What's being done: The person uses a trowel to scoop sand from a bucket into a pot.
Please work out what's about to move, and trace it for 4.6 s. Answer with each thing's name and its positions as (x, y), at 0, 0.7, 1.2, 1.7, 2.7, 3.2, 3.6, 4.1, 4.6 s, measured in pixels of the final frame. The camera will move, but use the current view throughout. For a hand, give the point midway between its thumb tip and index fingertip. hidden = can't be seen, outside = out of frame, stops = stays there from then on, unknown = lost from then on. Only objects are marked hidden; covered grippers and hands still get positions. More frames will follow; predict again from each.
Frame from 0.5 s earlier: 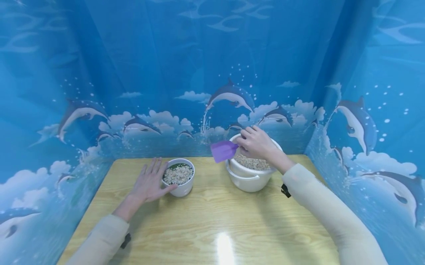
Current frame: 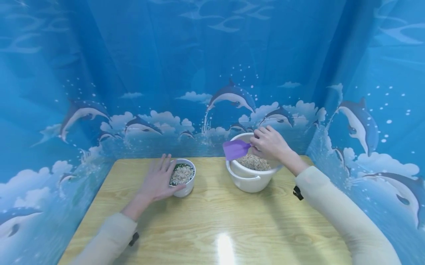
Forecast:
purple plastic trowel: (238, 149) (251, 147) (255, 150) (256, 150) (257, 151) stops
left hand: (180, 172) (205, 166) (222, 164) (237, 161) (243, 157) (243, 157) unknown
right hand: (252, 147) (265, 145) (269, 147) (270, 147) (268, 144) stops

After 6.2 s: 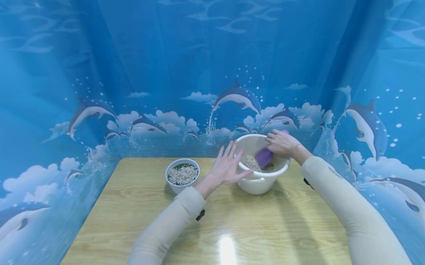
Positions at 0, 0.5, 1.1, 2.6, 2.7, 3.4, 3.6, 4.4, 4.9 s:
purple plastic trowel: (265, 157) (264, 157) (264, 158) (256, 162) (256, 162) (254, 158) stops
right hand: (272, 149) (272, 151) (272, 153) (264, 159) (264, 159) (261, 152) (261, 149) stops

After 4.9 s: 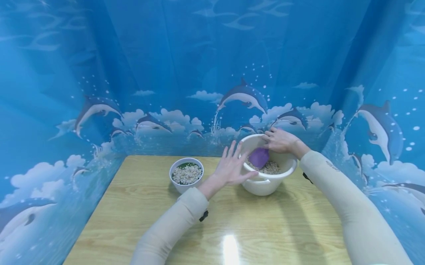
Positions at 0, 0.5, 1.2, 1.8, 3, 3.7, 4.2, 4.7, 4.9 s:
purple plastic trowel: (260, 157) (260, 157) (258, 160) (258, 162) (260, 165) (259, 166) (258, 164) stops
right hand: (266, 147) (268, 148) (264, 154) (267, 156) (266, 162) (265, 164) (266, 162) (268, 160) (268, 160)

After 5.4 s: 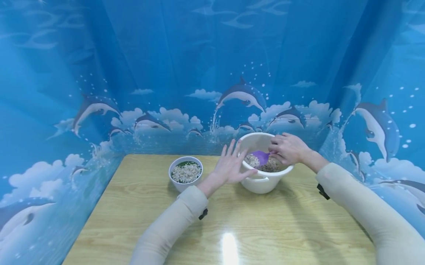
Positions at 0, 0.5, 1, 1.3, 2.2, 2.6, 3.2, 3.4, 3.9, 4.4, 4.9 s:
purple plastic trowel: (259, 158) (260, 157) (259, 155) (261, 154) (260, 154) (261, 152) (257, 151) (255, 152) (248, 152) (239, 154) (229, 157)
left hand: (251, 158) (251, 158) (245, 157) (240, 158) (210, 162) (197, 165) (184, 166) (183, 167) stops
right hand: (271, 155) (273, 154) (272, 153) (273, 152) (273, 152) (273, 151) (271, 150) (268, 150) (261, 151) (252, 151) (241, 154)

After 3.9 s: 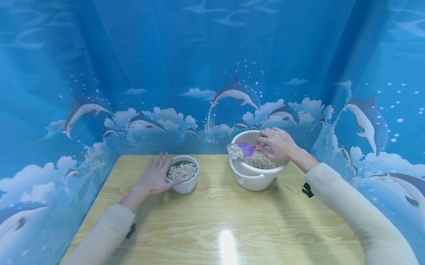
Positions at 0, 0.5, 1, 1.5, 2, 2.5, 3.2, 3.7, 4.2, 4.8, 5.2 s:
purple plastic trowel: (243, 150) (234, 152) (224, 155) (213, 158) (203, 159) (197, 160) (192, 162) (191, 162) (190, 162) (188, 161) (186, 161)
right hand: (256, 148) (247, 149) (236, 152) (224, 155) (215, 155) (208, 156) (203, 159) (201, 159) (200, 157) (199, 156) (196, 156)

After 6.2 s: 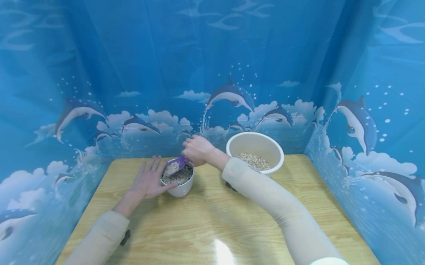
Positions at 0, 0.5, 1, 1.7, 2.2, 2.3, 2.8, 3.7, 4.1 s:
purple plastic trowel: (177, 165) (184, 163) (190, 160) (191, 157) (193, 156) (192, 156) (197, 155) (214, 154) (222, 150)
right hand: (186, 159) (193, 158) (200, 153) (200, 152) (200, 151) (199, 150) (204, 150) (226, 149) (234, 147)

